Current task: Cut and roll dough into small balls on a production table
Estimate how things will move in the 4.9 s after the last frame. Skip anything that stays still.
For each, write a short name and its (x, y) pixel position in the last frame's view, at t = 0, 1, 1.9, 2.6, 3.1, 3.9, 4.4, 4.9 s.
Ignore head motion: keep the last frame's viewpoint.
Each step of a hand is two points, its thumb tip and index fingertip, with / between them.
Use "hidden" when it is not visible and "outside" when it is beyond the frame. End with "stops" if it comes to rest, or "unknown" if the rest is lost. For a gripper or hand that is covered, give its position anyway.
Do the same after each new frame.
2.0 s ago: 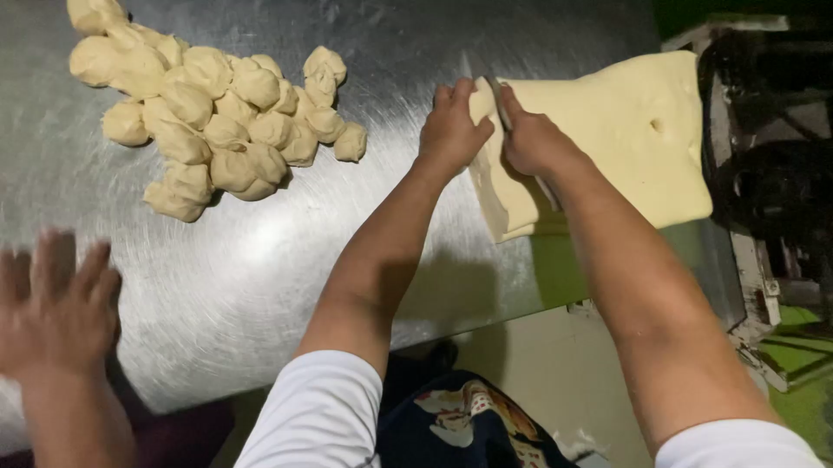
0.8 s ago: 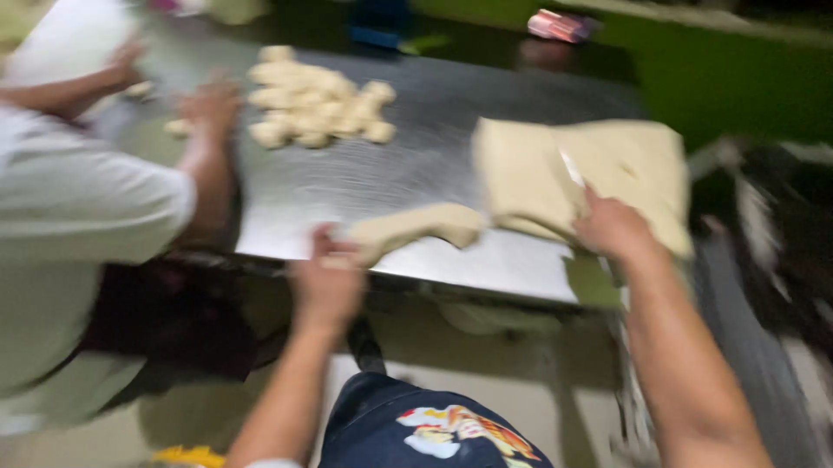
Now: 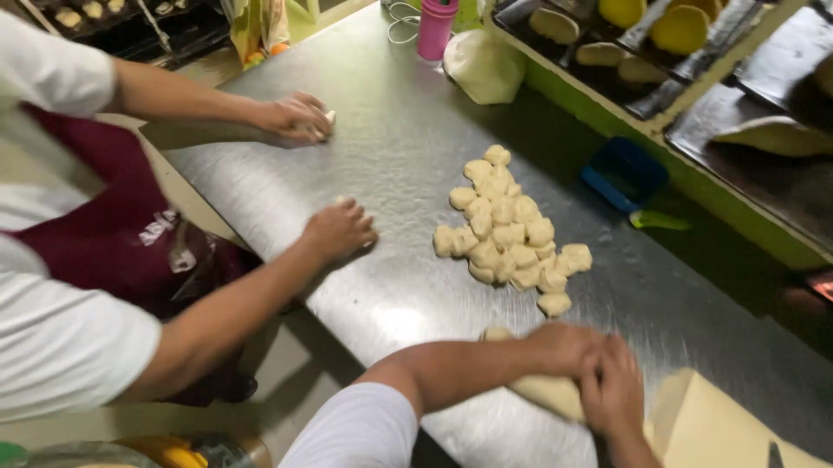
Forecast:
long dough strip: (553, 387) (502, 452) (460, 398) (501, 411) (492, 413) (517, 405) (526, 423) (523, 355)
left hand: (602, 361)/(615, 345) (459, 441)/(452, 423) (324, 261)/(329, 252) (438, 347)/(429, 339) (423, 339)/(412, 335) (440, 365)/(440, 345) (518, 438)/(508, 420) (524, 325)/(505, 319)
right hand: (590, 361)/(591, 352) outside (603, 157)/(615, 168) (673, 431)/(701, 411) (586, 464)/(594, 429) (498, 365)/(526, 343) (541, 430)/(565, 393) (581, 317)/(613, 309)

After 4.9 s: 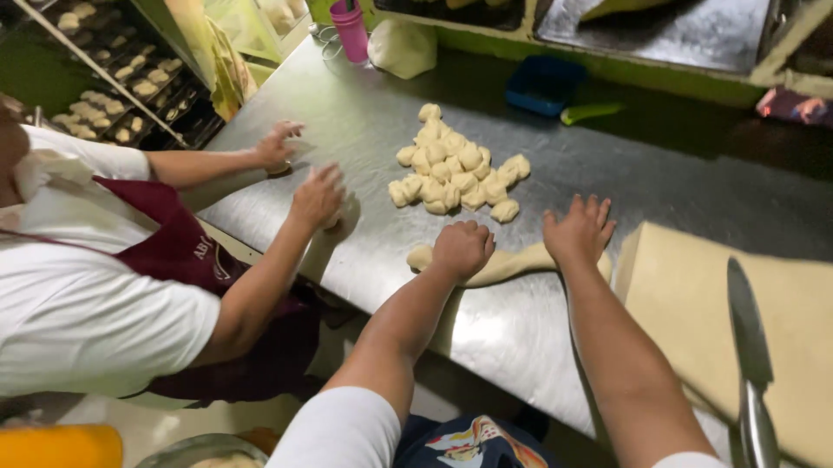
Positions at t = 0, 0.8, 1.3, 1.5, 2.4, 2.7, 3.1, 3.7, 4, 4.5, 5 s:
long dough strip: (508, 264) (498, 324) (485, 322) (480, 323) (461, 321) (443, 318) (475, 303) (461, 300) (452, 305) (443, 312) (449, 302)
lobed dough piece: hidden hidden (703, 320) (675, 293) (528, 144) stops
left hand: (496, 237)/(482, 239) (488, 327)/(493, 304) (595, 413)/(605, 351) (583, 371)/(577, 353) (497, 401)/(499, 405) (442, 274)/(461, 256) (471, 242)/(489, 247) (421, 244)/(435, 237) (451, 255)/(459, 259) (429, 235)/(452, 232) (521, 276)/(515, 282)
right hand: (545, 214)/(576, 199) (539, 371)/(547, 361) (752, 327)/(692, 297) (689, 289)/(660, 288) (463, 244)/(498, 236) (441, 282)/(458, 283) (468, 248)/(474, 236) (441, 261)/(456, 257) (428, 261)/(435, 244) (452, 260)/(443, 255) (472, 196)/(490, 189)

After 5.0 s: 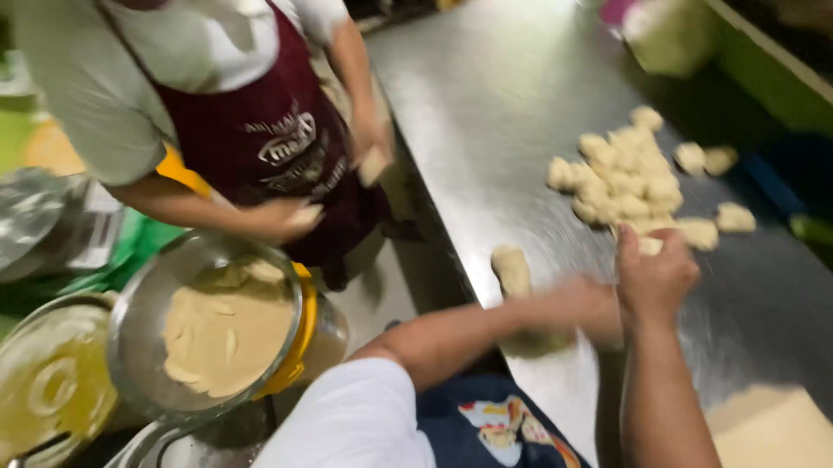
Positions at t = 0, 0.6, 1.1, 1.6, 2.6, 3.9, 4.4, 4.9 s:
long dough strip: (523, 296) (549, 314) (532, 295) (519, 307) (514, 278) (484, 356) (516, 242) (519, 317)
left hand: (611, 329)/(599, 329) (579, 251)/(594, 277) (569, 281)/(573, 294) (531, 244)/(546, 275) (543, 229)/(550, 261) (498, 354)/(487, 360) (541, 216)/(557, 241) (555, 265)/(543, 290)
right hand: (628, 225)/(651, 232) (599, 235)/(613, 236) (566, 256)/(582, 263) (579, 243)/(579, 254) (538, 219)/(556, 229) (558, 181)/(621, 173) (528, 214)/(548, 209) (567, 250)/(582, 240)

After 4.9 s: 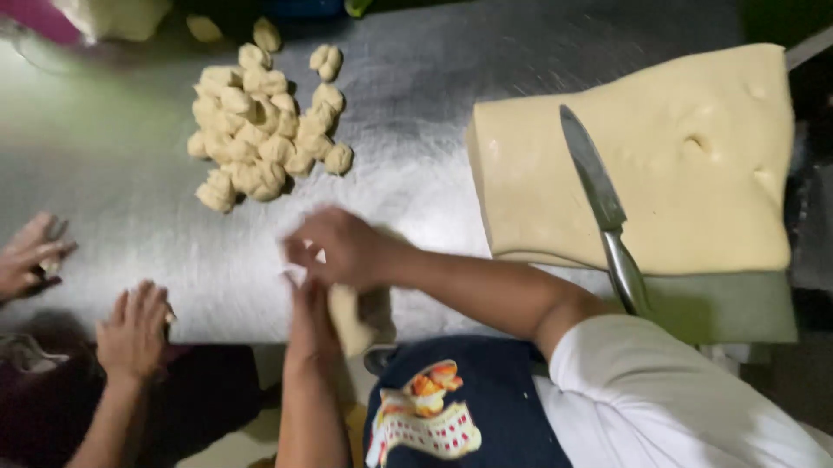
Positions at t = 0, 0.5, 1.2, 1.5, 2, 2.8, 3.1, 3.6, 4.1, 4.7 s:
steel kitchen knife: (607, 212) (607, 212) (607, 212) (607, 212) (607, 212) (607, 212) (607, 212) (589, 218) (518, 201) (508, 151)
long dough strip: (348, 316) (305, 312) (290, 299) (336, 287) (303, 330) hidden hidden hidden hidden hidden
left hand: (304, 268)/(334, 276) (297, 288)/(302, 293) (280, 260)/(307, 249) (364, 271)/(371, 282) (241, 298)/(272, 254) (367, 362)/(364, 367) (454, 359)/(454, 359) (486, 191)/(473, 191) (498, 152)/(491, 115) (486, 156)/(476, 136)
right hand: (278, 272)/(278, 245) (252, 272)/(257, 256) (247, 310)/(259, 290) (291, 260)/(310, 248) (272, 327)/(281, 306) (281, 254)/(304, 229) (370, 258)/(365, 224) (590, 265)/(599, 213) (516, 236)/(540, 180) (507, 191)/(511, 142)

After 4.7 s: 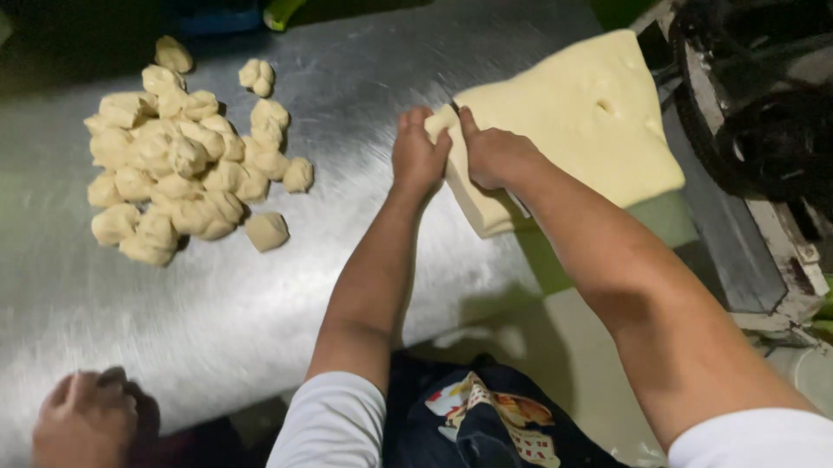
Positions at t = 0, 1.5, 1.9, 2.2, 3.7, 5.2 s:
steel kitchen knife: (466, 124) (557, 144) stops
long dough strip: (463, 179) (369, 221) (385, 242) (403, 280) (356, 358) (348, 313)
left hand: (445, 133)/(430, 117) (372, 189)/(364, 183) (374, 242)/(366, 236) (529, 308)/(526, 224) (271, 299)/(326, 294) (359, 301)/(356, 302)
right hand: (478, 156)/(468, 114) (369, 180)/(359, 144) (406, 236)/(406, 212) (490, 253)/(473, 280) (277, 374)/(306, 335) (256, 229)/(267, 196)

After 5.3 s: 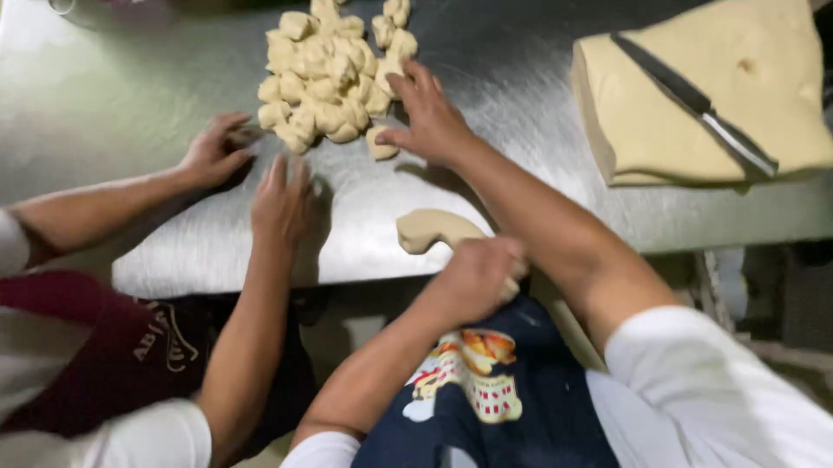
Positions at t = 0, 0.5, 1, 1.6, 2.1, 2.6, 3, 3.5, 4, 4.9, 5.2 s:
long dough strip: (453, 234) (443, 226) (455, 220) (435, 232) (422, 232) (478, 212) (426, 235) (404, 249) (422, 238) (426, 227) (448, 266)
left hand: (505, 245)/(506, 263) (381, 153)/(408, 146) (392, 156)/(401, 156) (435, 233)/(449, 237) (381, 188)/(402, 190) (453, 167)/(460, 171) (354, 203)/(372, 192) (344, 202)/(365, 170) (402, 199)/(411, 199) (404, 198)/(412, 197) (441, 223)/(435, 218)
right hand: (384, 139)/(395, 92) (387, 146)/(401, 139) (412, 175)/(404, 148) (371, 156)/(388, 122) (364, 178)/(379, 167) (390, 133)/(396, 93) (372, 200)/(366, 185) (348, 184)/(350, 163) (372, 174)/(388, 161) (389, 168)/(399, 159) (347, 132)/(350, 76)

